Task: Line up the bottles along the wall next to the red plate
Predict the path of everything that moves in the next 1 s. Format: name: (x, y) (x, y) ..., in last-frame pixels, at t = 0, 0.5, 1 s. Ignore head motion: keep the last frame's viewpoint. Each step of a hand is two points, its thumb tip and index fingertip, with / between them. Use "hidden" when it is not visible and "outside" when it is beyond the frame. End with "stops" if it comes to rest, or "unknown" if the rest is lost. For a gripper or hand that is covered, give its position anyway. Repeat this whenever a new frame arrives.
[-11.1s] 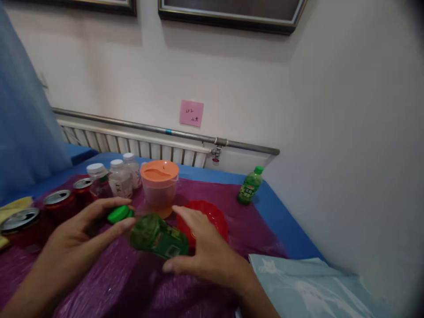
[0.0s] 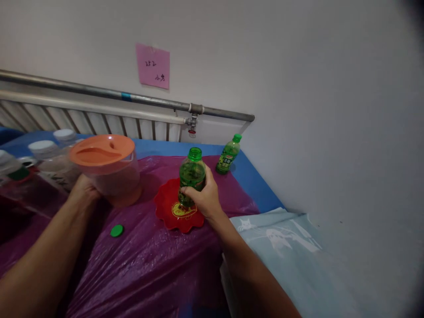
green plastic bottle: (191, 179) (191, 183) (180, 190)
green bottle cap: (117, 231) (117, 231) (124, 199)
right hand: (183, 187)/(194, 161) (182, 194)/(193, 160) (178, 206)/(180, 170)

